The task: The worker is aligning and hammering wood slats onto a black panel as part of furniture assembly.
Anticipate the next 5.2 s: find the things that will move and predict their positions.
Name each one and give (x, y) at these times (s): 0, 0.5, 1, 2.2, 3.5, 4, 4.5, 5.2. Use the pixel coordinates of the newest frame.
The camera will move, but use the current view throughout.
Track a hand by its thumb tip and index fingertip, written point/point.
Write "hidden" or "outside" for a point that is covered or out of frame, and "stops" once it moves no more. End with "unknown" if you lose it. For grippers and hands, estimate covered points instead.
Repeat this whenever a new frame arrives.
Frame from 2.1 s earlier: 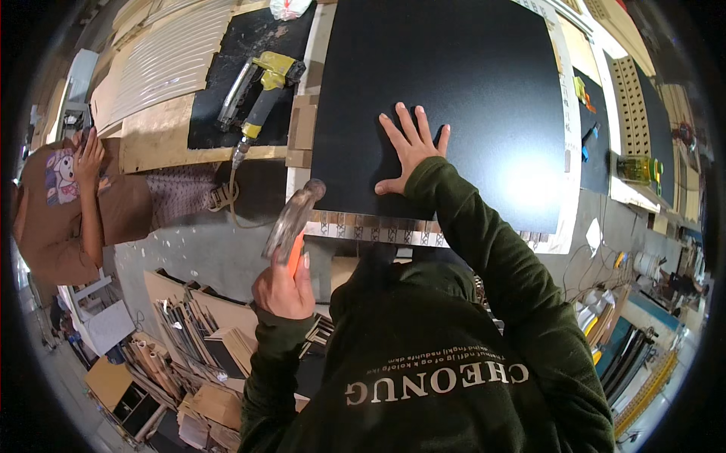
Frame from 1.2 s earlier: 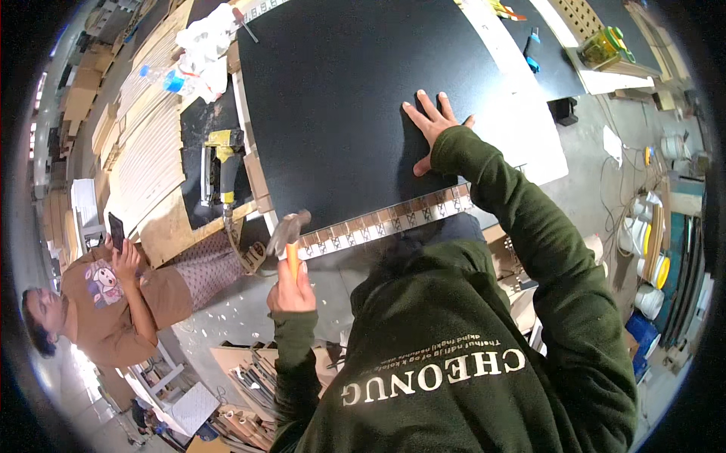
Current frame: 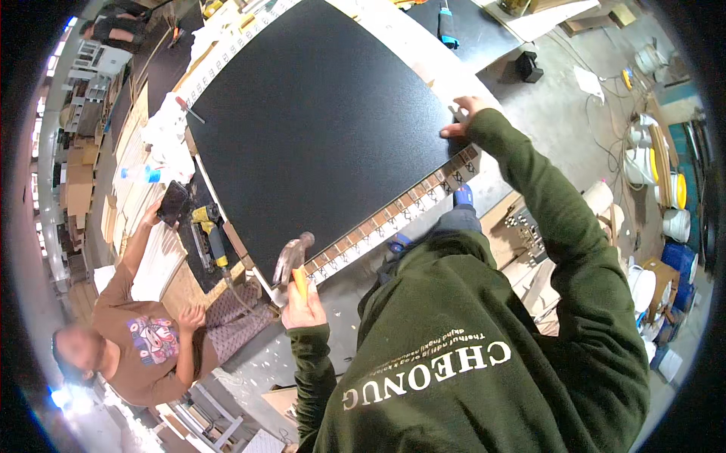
claw hammer with orange handle: (298, 274) (321, 258) (355, 241) (394, 200) (394, 152) outside (296, 10) (253, 31)
left hand: (315, 286)/(304, 277) (331, 269)/(322, 268) (362, 253)/(351, 248) (403, 215)/(385, 205) (405, 160)/(394, 163) (297, 3)/outside (298, 17)/(289, 8) (261, 39)/(248, 31)
right hand: (448, 134)/(458, 101) (446, 139)/(453, 129) (446, 138)/(454, 128) (446, 138)/(448, 128) (433, 94)/(438, 97) (352, 44)/(366, 42) stops

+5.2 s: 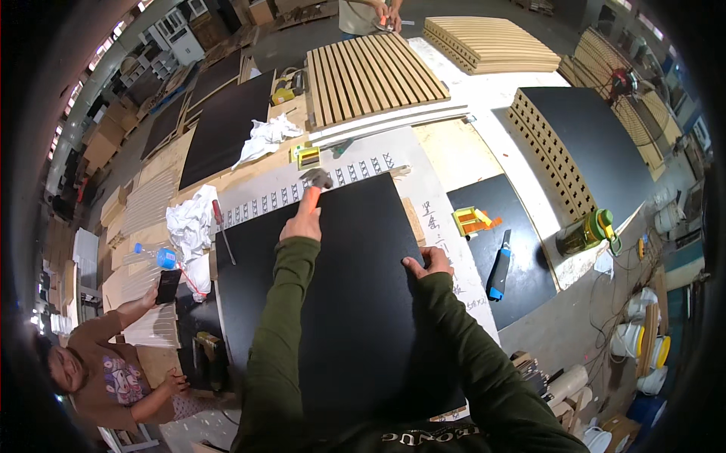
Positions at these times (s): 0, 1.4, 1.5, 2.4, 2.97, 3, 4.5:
claw hammer with orange handle: (312, 195) (218, 233) (214, 234) (211, 239) (196, 240) (204, 243) (275, 210)
left hand: (318, 212)/(307, 190) (238, 240)/(222, 234) (235, 243)/(220, 240) (222, 249)/(214, 239) (213, 247)/(209, 240) (214, 247)/(210, 240) (276, 221)/(270, 217)
right hand: (410, 259)/(424, 253) (347, 292)/(319, 246) (345, 293)/(317, 248) (347, 296)/(321, 246) (345, 297)/(317, 248) stops

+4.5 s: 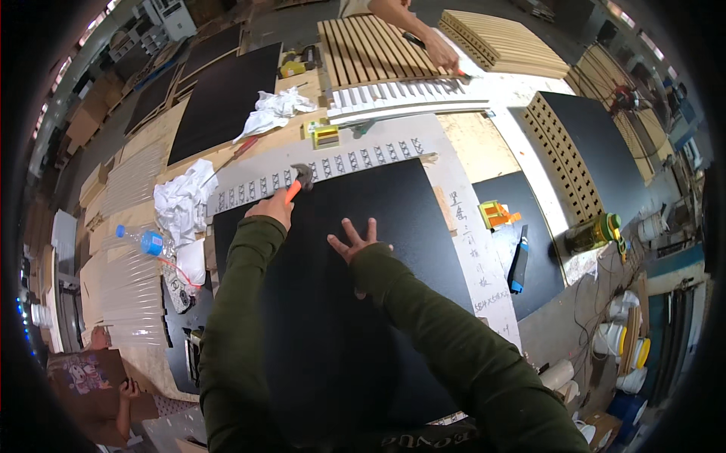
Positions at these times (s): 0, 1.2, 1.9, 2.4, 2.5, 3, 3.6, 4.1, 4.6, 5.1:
claw hammer with orange handle: (294, 189) (530, 283) stops
black panel with wood slats: (340, 289) (340, 289) (343, 294) (344, 295) (345, 298) (352, 314) (347, 312) (354, 336) (317, 360) (312, 334)
left hand: (291, 203)/(282, 198) (486, 278)/(475, 256) (271, 410)/(261, 408) (270, 419)/(269, 414) (271, 420)/(270, 415) (278, 436)/(276, 431) (277, 429)/(280, 425) outside/(274, 450) outside (144, 448)/(127, 445)
right hand: (366, 291)/(333, 237) (459, 383)/(464, 347) (480, 369)/(483, 356) (491, 360)/(492, 348) (492, 362)/(493, 350) (495, 378)/(497, 367) (496, 379)/(495, 368) (510, 400)/(507, 389) (614, 374)/(627, 346) (629, 336)/(642, 308)

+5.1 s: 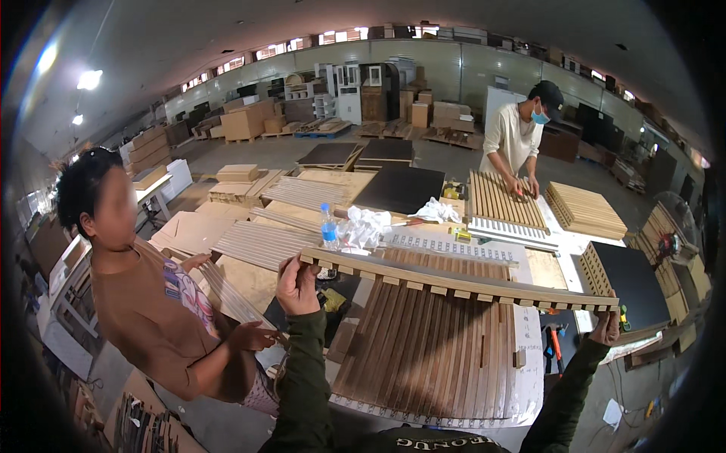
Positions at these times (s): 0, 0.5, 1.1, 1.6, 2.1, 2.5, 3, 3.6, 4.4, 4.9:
black panel with wood slats: (454, 281) (468, 201) (460, 184) (523, 303) (633, 324) (661, 342) (658, 334) (650, 324) (629, 305) (625, 306)
green water bottle: (611, 324) (611, 324) (611, 324) (611, 324) (611, 324) (611, 324) (611, 324) (611, 324) (611, 324) (598, 310)
left hand: (313, 266)/(304, 254) (336, 147)/(336, 149) (361, 179)/(370, 180) (419, 258)/(420, 258) (621, 279)/(617, 280) (657, 296)/(652, 308) (644, 310)/(638, 305) (636, 352)/(623, 345) (597, 353)/(592, 351) (587, 322)/(574, 317)
right hand: (606, 309)/(611, 295) (588, 186)/(584, 180) (529, 243)/(526, 248) (592, 335)/(584, 342) (661, 389)/(656, 387) unknown

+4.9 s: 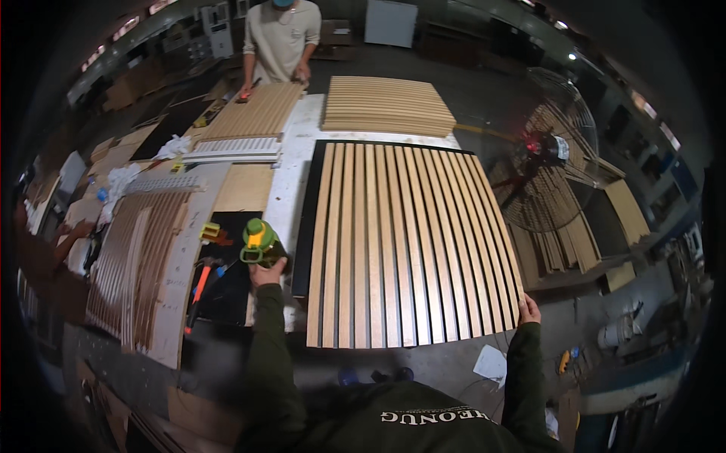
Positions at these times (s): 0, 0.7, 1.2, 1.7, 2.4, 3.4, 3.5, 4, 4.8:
claw hammer with orange handle: (201, 285) (201, 285) (201, 285) (201, 285) (201, 285) (201, 285) (201, 285) (201, 285) (187, 272)
black panel with wood slats: (408, 238) (414, 250) (379, 246) (380, 234) (398, 245) (379, 248) (377, 251) (389, 256) (409, 262)
green water bottle: (264, 247) (269, 223) stops
left hand: (284, 260)/(257, 250) (277, 328)/(276, 318) (222, 303)/(222, 304) (251, 326)/(232, 318) (254, 380)/(237, 373) (249, 315)/(237, 312) (247, 317)/(236, 314) (232, 311)/(228, 310) (192, 279)/(185, 271)
right hand: (521, 301)/(523, 294) (507, 307)/(507, 298) (489, 332)/(492, 307) (483, 314)/(486, 289) (472, 234)/(477, 227) (489, 373)/(495, 353) (488, 375)/(493, 358) (481, 367)/(483, 354) (500, 344)/(502, 338)

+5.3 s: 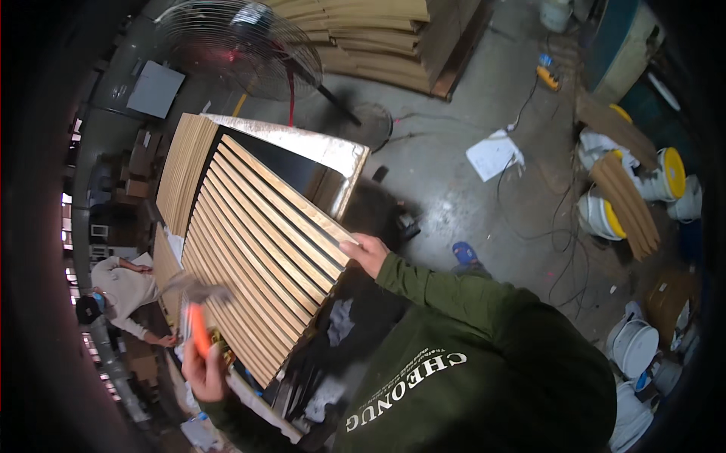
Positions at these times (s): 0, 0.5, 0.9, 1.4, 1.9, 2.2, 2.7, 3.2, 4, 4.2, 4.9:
claw hammer with orange handle: (198, 325) (329, 205) (345, 207) (322, 216) (241, 217) (216, 223) (226, 159) (203, 187) (205, 170) (210, 172) (263, 340)
left hand: (212, 347)/(206, 331) (314, 215)/(318, 190) (324, 212)/(333, 189) (302, 224)/(307, 202) (243, 234)/(235, 221) (222, 238)/(221, 233) (220, 167)/(217, 154) (205, 196)/(201, 195) (210, 183)/(198, 172) (212, 180)/(203, 179) (282, 338)/(287, 343)
right hand: (344, 247)/(342, 240) (327, 257)/(325, 264) (326, 266)/(328, 274) (324, 267)/(322, 271) (336, 225)/(336, 200) (269, 209)/(261, 186) (254, 217)/(236, 194) (245, 226)/(239, 212) unknown

